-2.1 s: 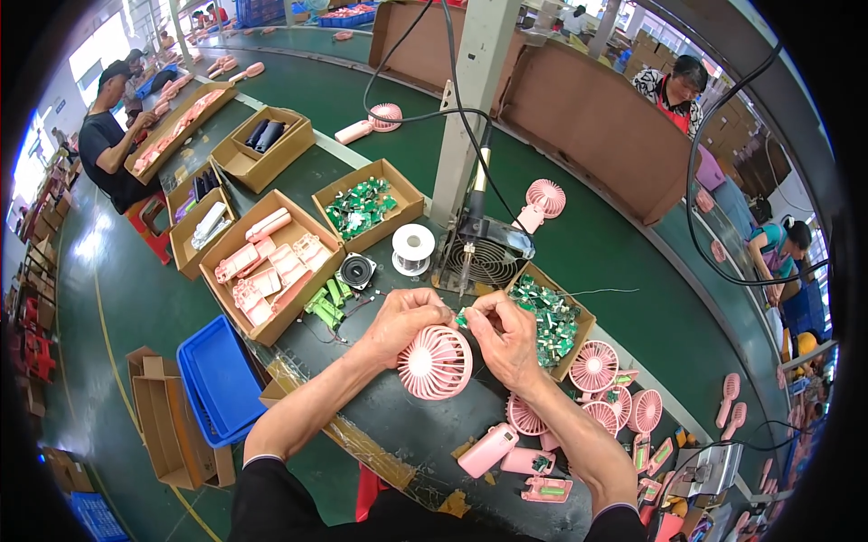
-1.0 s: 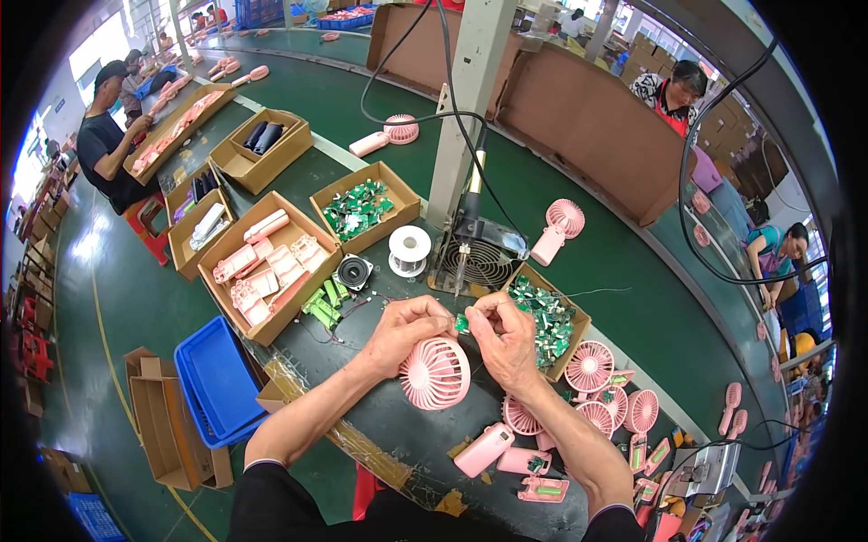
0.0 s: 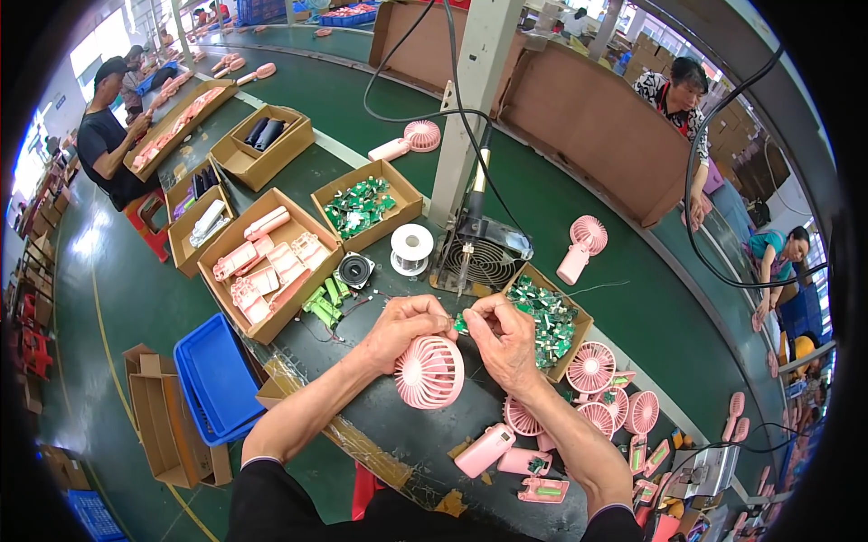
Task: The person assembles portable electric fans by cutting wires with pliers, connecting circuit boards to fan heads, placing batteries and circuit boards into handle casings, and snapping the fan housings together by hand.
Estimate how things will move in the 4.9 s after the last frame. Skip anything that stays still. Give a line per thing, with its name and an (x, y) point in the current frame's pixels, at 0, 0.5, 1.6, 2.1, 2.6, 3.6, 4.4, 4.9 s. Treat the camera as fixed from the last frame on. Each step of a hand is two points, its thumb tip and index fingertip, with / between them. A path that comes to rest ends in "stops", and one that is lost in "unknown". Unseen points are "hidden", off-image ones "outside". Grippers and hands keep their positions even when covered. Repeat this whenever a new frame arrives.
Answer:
pink round fan head: (430, 373) (430, 371) (428, 356) (427, 356) (427, 355) (429, 371) (437, 401) (437, 400)
small green circuit board: (461, 324) hidden (460, 310) (461, 309) (461, 308) (464, 323) (468, 357) (463, 358)
thin solder wire: (567, 293) hidden (561, 280) (560, 279) (560, 279) (572, 298) (600, 355) (593, 353)
left hand: (443, 322)/(446, 328) (442, 320)/(445, 326) (442, 305)/(445, 310) unknown

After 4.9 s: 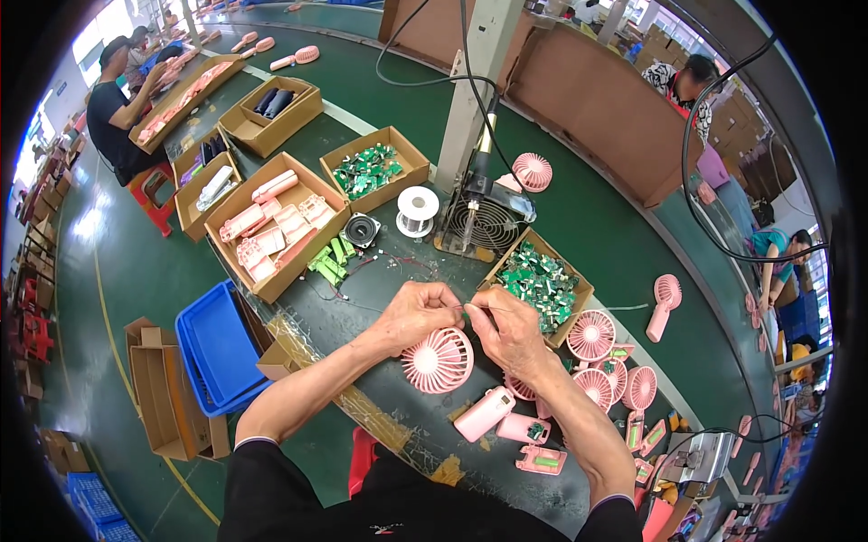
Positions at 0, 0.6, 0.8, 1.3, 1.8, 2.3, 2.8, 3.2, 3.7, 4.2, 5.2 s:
pink round fan head: (438, 360) (431, 378) (416, 385) (426, 411) (482, 484) (498, 489) (489, 494) (485, 501) (471, 502) (453, 497) (496, 499)
small green circuit board: (465, 316) (475, 328) (446, 320) (462, 349) (541, 465) (548, 476) (536, 487) (532, 493) (521, 489) (504, 478) (539, 474)
pink handle casing with battery: (541, 461) (541, 461) (541, 461) (541, 461) (541, 461) (541, 461) (541, 461) (541, 461) (541, 461) (518, 459) (517, 452)
thin solder wire: (594, 309) (588, 291) (544, 316) (532, 331) (519, 346) (506, 361) (506, 361) (506, 361) (506, 361) (506, 361) hidden
left hand: (456, 317)/(458, 316) (462, 335)/(458, 339) (440, 340)/(438, 340) (452, 374)/(441, 374) (515, 474)/(513, 471) (529, 486)/(527, 482) (521, 492)/(516, 486) (522, 499)/(520, 491) (517, 495)/(512, 491) (495, 480)/(487, 481) (530, 476)/(531, 473)
right hand: (469, 311)/(478, 309) (501, 315)/(505, 321) (490, 331)/(495, 341) (471, 366)/(471, 354) (546, 479)/(540, 479) (557, 478)/(552, 481) (543, 489)/(537, 493) (538, 495)/(533, 496) (527, 491)/(525, 493) (517, 455)/(531, 448) (578, 483)/(586, 480)

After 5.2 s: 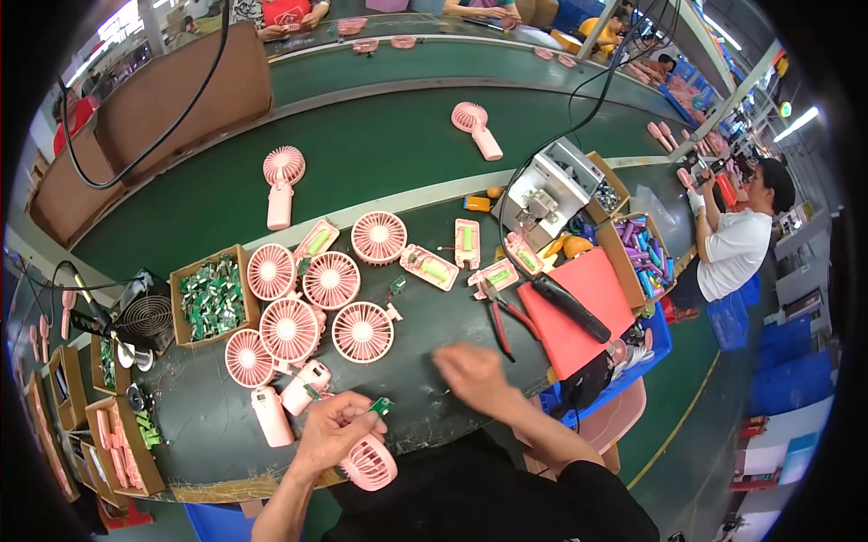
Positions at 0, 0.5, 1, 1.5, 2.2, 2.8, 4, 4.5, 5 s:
pink round fan head: (369, 462) (424, 429) (430, 422) (422, 426) (426, 412) (429, 413) (436, 417) (428, 418) (429, 422)
small green circuit board: (381, 406) (434, 369) (432, 363) (428, 375) (431, 380) (438, 386) (450, 388) (437, 393) (438, 398)
pink handle casing with battery: (494, 278) (472, 279) (465, 366) (451, 383) (490, 413) (486, 408) (500, 401) (483, 411) (479, 417)
left hand: (373, 417)/(374, 413) (428, 378)/(432, 369) (426, 373)/(430, 361) (420, 382)/(428, 368) (423, 394)/(436, 378) (423, 399)/(433, 386) (432, 410)/(443, 395) (420, 402)/(433, 394) (421, 407)/(437, 399)
right hand: (441, 363)/(443, 356) (478, 274)/(476, 272) (467, 347)/(464, 346) (457, 371)/(454, 364) (463, 387)/(465, 395) (456, 387)/(461, 395) (466, 392)/(474, 400) (453, 399)/(456, 404) (451, 399)/(453, 408)

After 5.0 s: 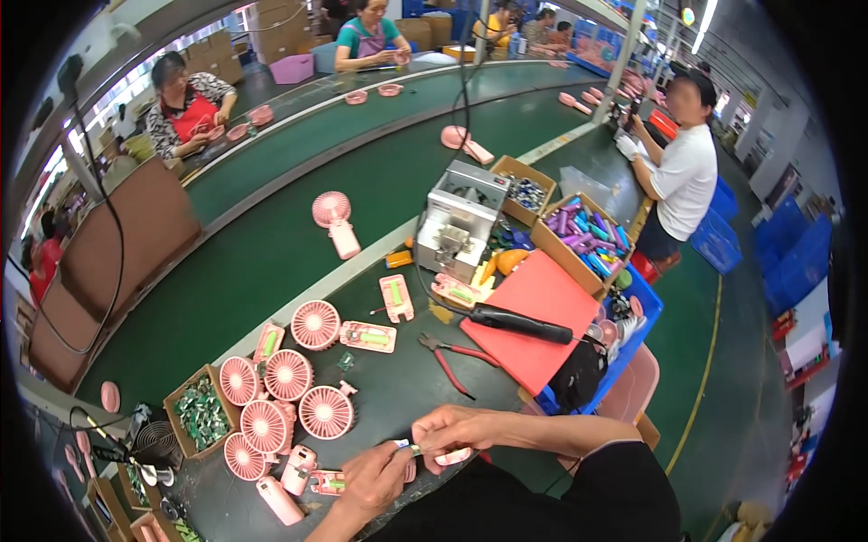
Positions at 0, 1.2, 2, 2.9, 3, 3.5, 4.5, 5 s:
pink round fan head: (408, 472) (416, 465) (415, 468) (420, 471) (420, 471) (413, 464) (412, 378) (405, 380)
small green circuit board: (410, 449) (409, 437) (404, 441) (407, 446) (408, 445) (428, 438) (440, 405) (429, 410)
pink handle casing with battery: (453, 455) (444, 437) (453, 459) (456, 462) (457, 462) (468, 454) (460, 444) (427, 451)
left hand: (399, 460)/(406, 450) (408, 446)/(405, 435) (403, 450)/(402, 440) (412, 455)/(409, 442) (414, 455)/(410, 440) (408, 488)/(398, 436) (401, 408)/(418, 379) (426, 466)/(402, 430)
right hand: (421, 447)/(428, 454) (429, 440)/(435, 436) (427, 446)/(427, 443) (427, 447)/(431, 443) (429, 446)/(435, 442) (445, 438)/(447, 436) (448, 416)/(449, 422) (436, 421)/(431, 428)

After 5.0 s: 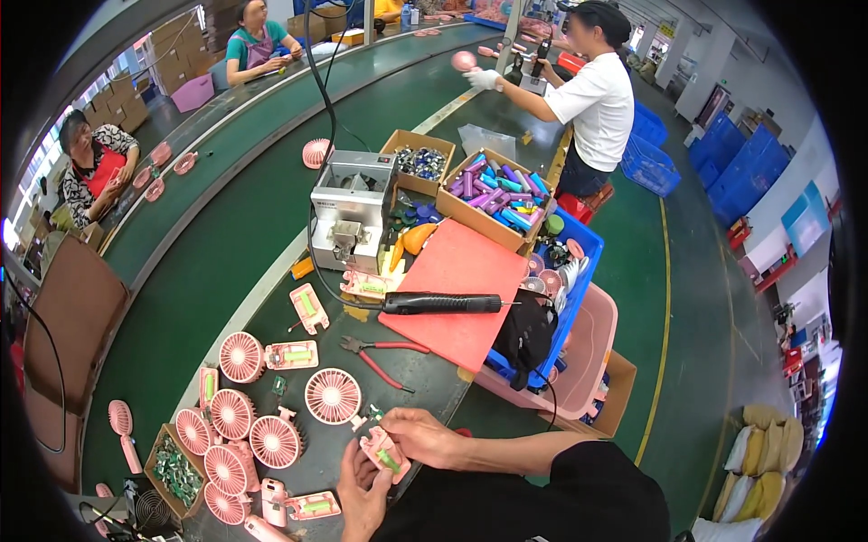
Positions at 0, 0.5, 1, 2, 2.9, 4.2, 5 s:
pink round fan head: (332, 396) (332, 396) (332, 396) (348, 402) (332, 416) stops
small green circuit board: (374, 413) (370, 426) (385, 420) (386, 432) (374, 446) (370, 445) (364, 434)
pink handle casing with battery: (385, 455) (367, 467) (368, 455) (370, 448) (362, 472) (371, 471) (373, 468)
left hand: (387, 470)/(355, 440) (364, 459)/(369, 447) (362, 448)/(368, 440) (370, 441)/(384, 446) (352, 461)/(369, 452) (354, 437)/(373, 437) (349, 440)/(373, 428)
right hand: (384, 424)/(382, 431) (373, 435)/(374, 444) (405, 405)/(406, 400) (357, 397)/(342, 361) (336, 409)/(329, 380) (383, 439)/(370, 434) (374, 432)/(366, 427)

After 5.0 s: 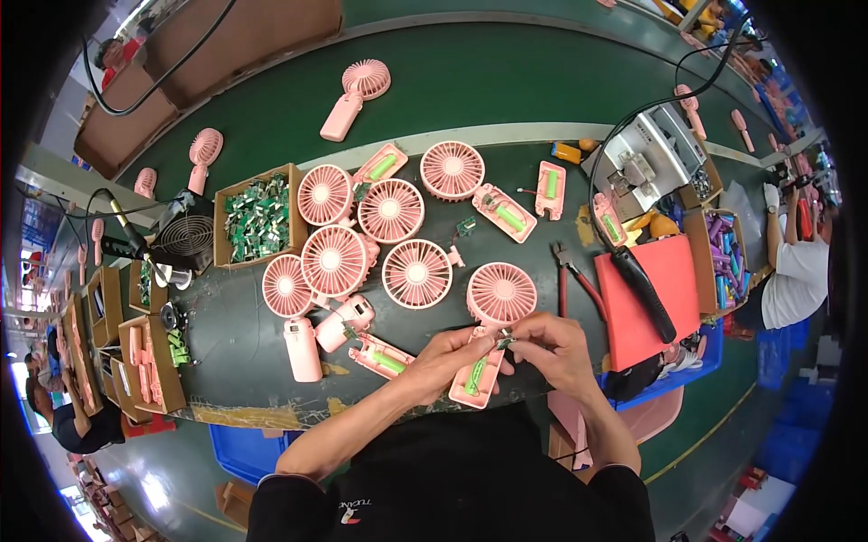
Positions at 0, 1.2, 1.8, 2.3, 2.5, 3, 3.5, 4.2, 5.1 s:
pink round fan head: (502, 294) (502, 294) (502, 294) (502, 294) (502, 294) (493, 292) (492, 291) (483, 290) (491, 295)
small green circuit board: (503, 339) (505, 337) (493, 343) (491, 341) (490, 340) (486, 344) (487, 348) hidden hidden
left hand: (488, 333)/(507, 337) (504, 345)/(512, 349) (494, 355)/(503, 345) (493, 362)/(502, 348) (492, 362)/(502, 348) (492, 359)/(503, 347) (484, 333)/(495, 347) (492, 336)/(498, 344) (494, 354)/(486, 348)
right hand: (514, 345)/(514, 335) (517, 341)/(520, 335) (503, 350)/(507, 341) (496, 351)/(500, 345) (496, 350)/(499, 343) (510, 356)/(499, 345) (501, 349)/(499, 343) (517, 342)/(514, 337) (507, 342)/(510, 341)

